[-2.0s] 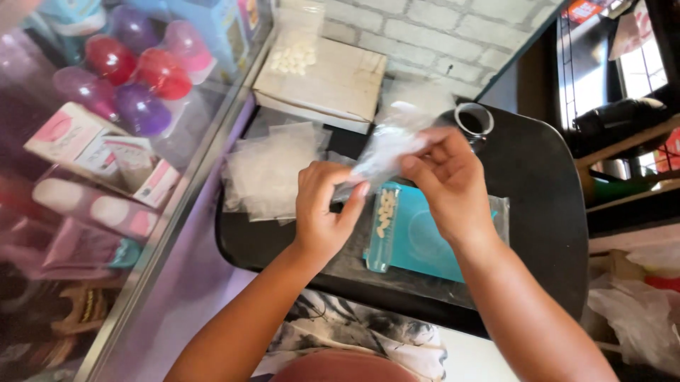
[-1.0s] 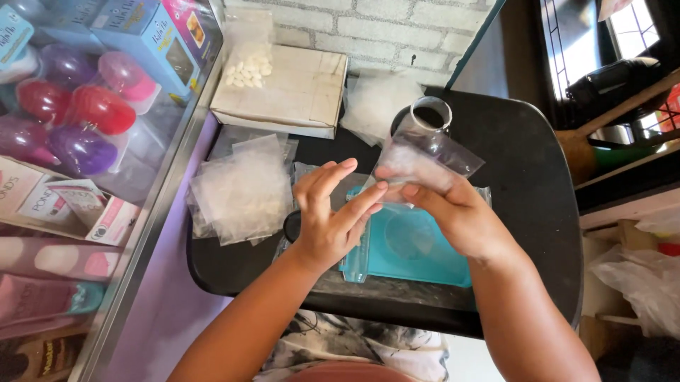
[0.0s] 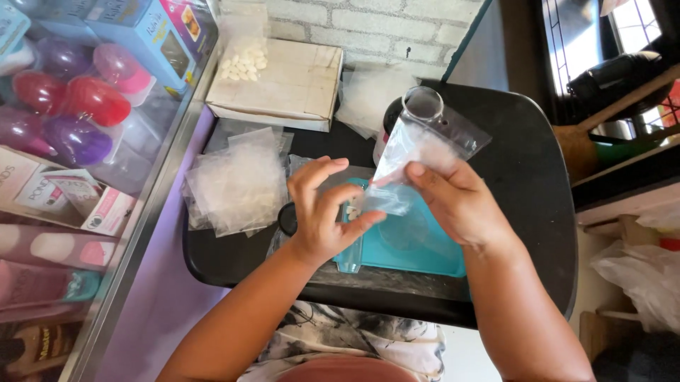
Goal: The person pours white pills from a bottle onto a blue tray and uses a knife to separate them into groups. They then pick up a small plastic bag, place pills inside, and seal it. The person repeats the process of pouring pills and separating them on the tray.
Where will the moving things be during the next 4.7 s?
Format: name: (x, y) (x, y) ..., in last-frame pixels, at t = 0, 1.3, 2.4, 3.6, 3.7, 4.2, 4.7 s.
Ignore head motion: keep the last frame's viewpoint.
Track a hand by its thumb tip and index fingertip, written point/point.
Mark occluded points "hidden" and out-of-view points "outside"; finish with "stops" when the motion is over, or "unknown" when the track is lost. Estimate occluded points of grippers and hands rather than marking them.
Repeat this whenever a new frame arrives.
small clear plastic bag: (420, 159) (402, 140) (363, 189) (398, 178) (401, 178) (403, 162) (415, 158)
left hand: (386, 213)/(355, 187) (380, 218)/(379, 221) (373, 132)/(393, 145) (407, 182)/(408, 133) (408, 183)/(407, 134) (407, 183)/(406, 132) (412, 193)/(406, 124)
right hand: (412, 168)/(390, 151) (413, 160)/(397, 152) (396, 173)/(402, 153) (415, 172)/(420, 165) (419, 172)/(422, 167) (418, 174)/(422, 166) (415, 180)/(414, 172)

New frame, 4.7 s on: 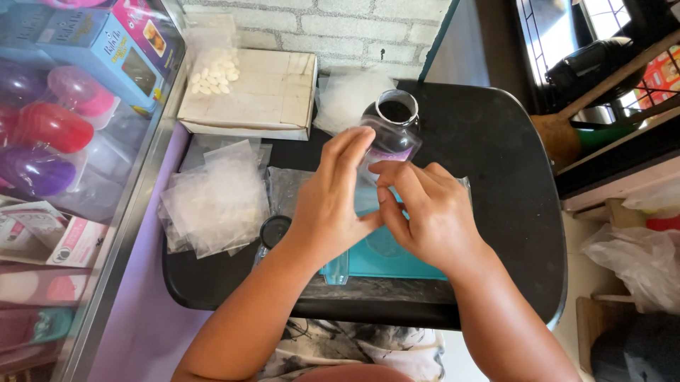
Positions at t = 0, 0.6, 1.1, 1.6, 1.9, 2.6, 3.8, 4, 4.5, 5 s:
small clear plastic bag: (382, 164) (358, 189) (325, 308) (359, 299) (378, 284) (381, 288) (279, 324) (277, 322) (274, 329) (263, 329)
blue pill counting tray: (380, 249) (380, 249) (380, 249) (380, 249) (380, 249) (380, 244) (309, 263) (294, 277) (273, 290) (328, 238)
left hand: (384, 199)/(370, 131) (370, 253)/(327, 149) (319, 269)/(347, 226) (340, 253)/(369, 248) (366, 245)/(390, 248) (365, 247)/(390, 261) (245, 292)/(284, 289) (242, 294)/(294, 290) (235, 297)/(286, 289) (222, 318)/(268, 304)
right hand: (384, 186)/(382, 179) (391, 233)/(400, 230) (354, 299)/(344, 285) (376, 236)/(378, 229) (403, 209)/(399, 199) (393, 193)/(395, 195) (377, 185)/(372, 186) (367, 189)/(362, 192) (353, 191)/(350, 195) (382, 175)/(382, 170)

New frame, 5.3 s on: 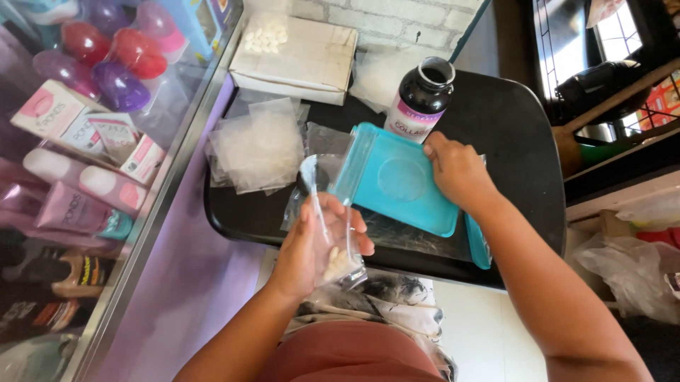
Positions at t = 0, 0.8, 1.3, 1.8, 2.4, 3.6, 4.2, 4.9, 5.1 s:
small clear plastic bag: (334, 228) (426, 137) (428, 125) (429, 133) (457, 120) (435, 136) (439, 139) (447, 139) (449, 130)
blue pill counting tray: (399, 178) (401, 206) (395, 210) stops
left hand: (303, 209)/(338, 213) (411, 100)/(438, 130) (412, 83)/(439, 112) (414, 98)/(441, 127) (444, 152)/(452, 139) (430, 126)/(442, 131) (432, 124)/(450, 134) (442, 166)/(451, 152) (440, 163)/(448, 145)
right hand: (433, 151)/(431, 148) (429, 169)/(429, 165) (457, 137)/(456, 122) (448, 142)/(452, 132) (473, 129)/(472, 130) (467, 134)/(467, 134) (462, 136)/(461, 138) (478, 127)/(477, 129) (481, 129)/(478, 125)

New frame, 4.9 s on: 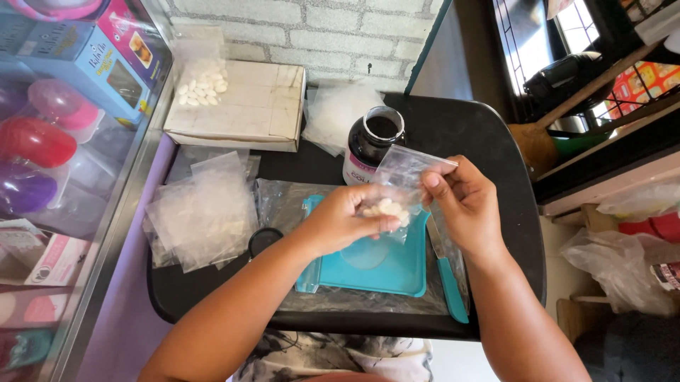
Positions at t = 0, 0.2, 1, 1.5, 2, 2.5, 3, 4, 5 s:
small clear plastic bag: (398, 191) (399, 182) (392, 179) (397, 183) (365, 151) (236, 93) (193, 100) (197, 102) (189, 95)
left hand: (396, 223)/(406, 202) (394, 219)/(401, 196) (384, 206)/(382, 201) (380, 213)/(377, 205) (341, 197)/(348, 166) (233, 136)/(211, 111) (202, 139)/(182, 124) (224, 145)/(201, 138) (224, 145)/(199, 126)
right hand: (429, 176)/(428, 178) (431, 180)/(428, 174) (399, 205)/(398, 197) (412, 202)/(410, 182) (391, 166)/(384, 158) (262, 98)/(263, 98) (224, 104)/(223, 100) (225, 100)/(234, 84) (205, 104)/(213, 69)

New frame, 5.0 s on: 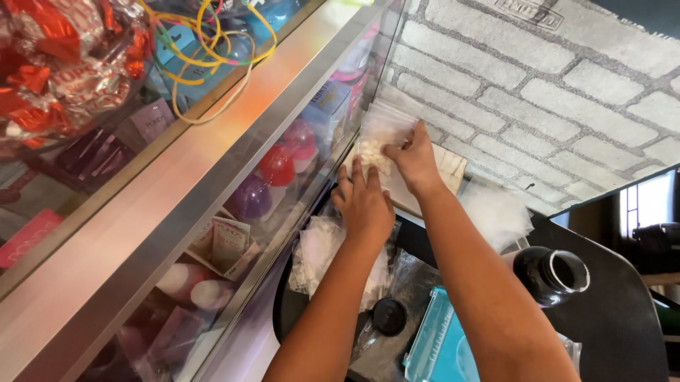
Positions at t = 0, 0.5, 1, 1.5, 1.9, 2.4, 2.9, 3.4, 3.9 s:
small clear plastic bag: (380, 140) (400, 122) (391, 127) (391, 122) (390, 122) (393, 120) (393, 117) (383, 106) (383, 106)
stack of clear bags filled with white pills: (389, 122) (400, 119) (396, 117) (395, 114) (393, 114) (396, 113) (397, 108) (386, 99) (386, 99)
left hand: (385, 194)/(371, 167) (390, 174)/(385, 143) (399, 180)/(385, 152) (398, 178)/(383, 149) (399, 177)/(385, 155) (400, 176)/(389, 142) (400, 179)/(383, 148) (369, 196)/(362, 163) (367, 290)/(369, 259)
right hand: (383, 149)/(403, 121) (403, 129)/(410, 105) (396, 136)/(411, 126) (393, 133)/(410, 128) (391, 125)/(412, 124) (393, 122)/(408, 112) (391, 127)/(416, 119) (384, 154)/(393, 154) (369, 272)/(373, 266)

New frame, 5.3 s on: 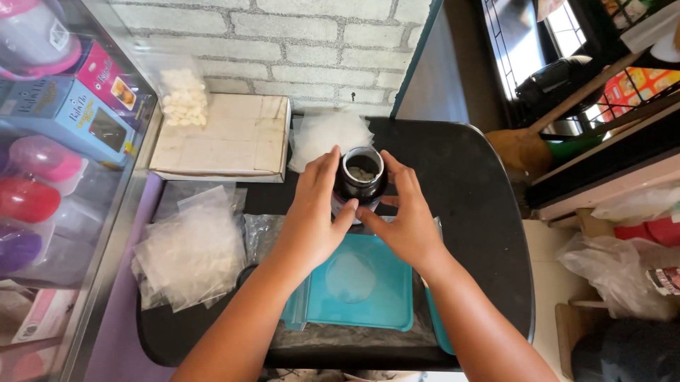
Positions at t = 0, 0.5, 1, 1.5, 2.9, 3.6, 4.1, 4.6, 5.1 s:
dark collagen pill bottle: (359, 183) (362, 194) (345, 191) (353, 192) (350, 189) (351, 188) (349, 188) (356, 182) (363, 195)
left hand: (354, 204)/(332, 143) (364, 209)/(349, 172) (344, 209)/(331, 208) (350, 215)/(338, 213) (348, 236)/(335, 169) (348, 238)/(335, 168) (350, 232)/(336, 174) (334, 206)/(327, 198) (357, 230)/(346, 187)
right hand: (358, 213)/(384, 153) (360, 224)/(382, 163) (366, 238)/(351, 207) (367, 216)/(366, 179) (363, 234)/(359, 194) (367, 237)/(360, 206) (371, 232)/(362, 201) (380, 207)/(380, 173) (395, 201)/(390, 164)

